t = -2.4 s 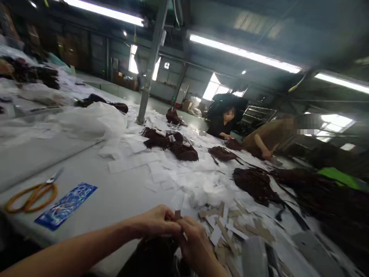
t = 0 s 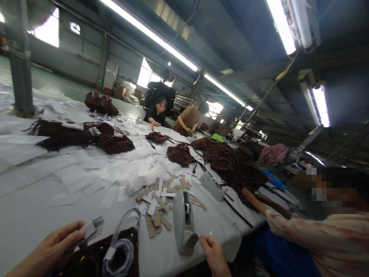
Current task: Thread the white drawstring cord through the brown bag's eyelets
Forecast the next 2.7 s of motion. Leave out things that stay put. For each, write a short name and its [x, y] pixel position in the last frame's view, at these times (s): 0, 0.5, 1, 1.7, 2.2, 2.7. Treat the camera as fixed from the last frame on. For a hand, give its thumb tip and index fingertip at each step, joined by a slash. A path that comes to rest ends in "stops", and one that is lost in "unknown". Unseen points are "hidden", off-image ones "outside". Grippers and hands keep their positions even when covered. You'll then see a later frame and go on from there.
brown suede bag with eyelets: [95, 260] [95, 260] [95, 260] [95, 260] [90, 263] [84, 267]
small plastic-wrapped handle loop: hidden [99, 222] [98, 224] [96, 229] [77, 192] [42, 218]
coiled plastic-wrapped strap: [120, 250] [120, 250] [120, 250] [120, 250] [128, 239] [133, 231]

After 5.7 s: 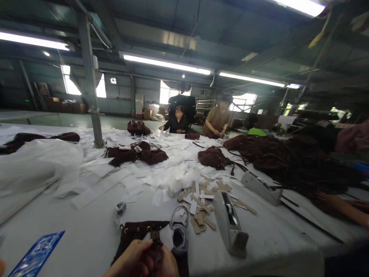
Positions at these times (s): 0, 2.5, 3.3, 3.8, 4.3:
white wrapping paper strip: [158, 239] [153, 241] [152, 236] [151, 237] [149, 241]
left hand: [155, 235]/[155, 253] [153, 232]/[156, 242] [156, 227]/[154, 237] [155, 228]/[152, 239] [153, 229]/[152, 241]

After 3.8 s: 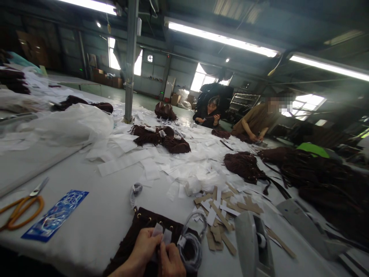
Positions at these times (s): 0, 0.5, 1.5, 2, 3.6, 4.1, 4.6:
white wrapping paper strip: [161, 237] [160, 243] [155, 243] [160, 244] hidden hidden [159, 250]
left hand: [168, 231]/[163, 241] [166, 233]/[162, 242] [158, 238]/[161, 231] [158, 257]/[164, 239] unknown

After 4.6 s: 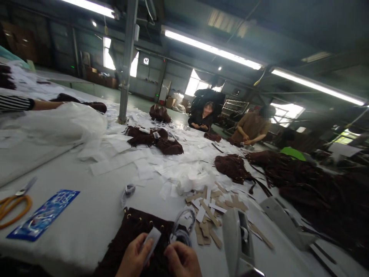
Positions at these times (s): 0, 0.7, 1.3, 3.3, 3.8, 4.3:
left hand: [155, 237]/[155, 245] [153, 233]/[155, 242] [152, 229]/[152, 239] unknown
right hand: [163, 241]/[161, 254] [155, 227]/[157, 245] [154, 233]/[152, 241] [265, 271]/[262, 275] outside [153, 253]/[153, 270]

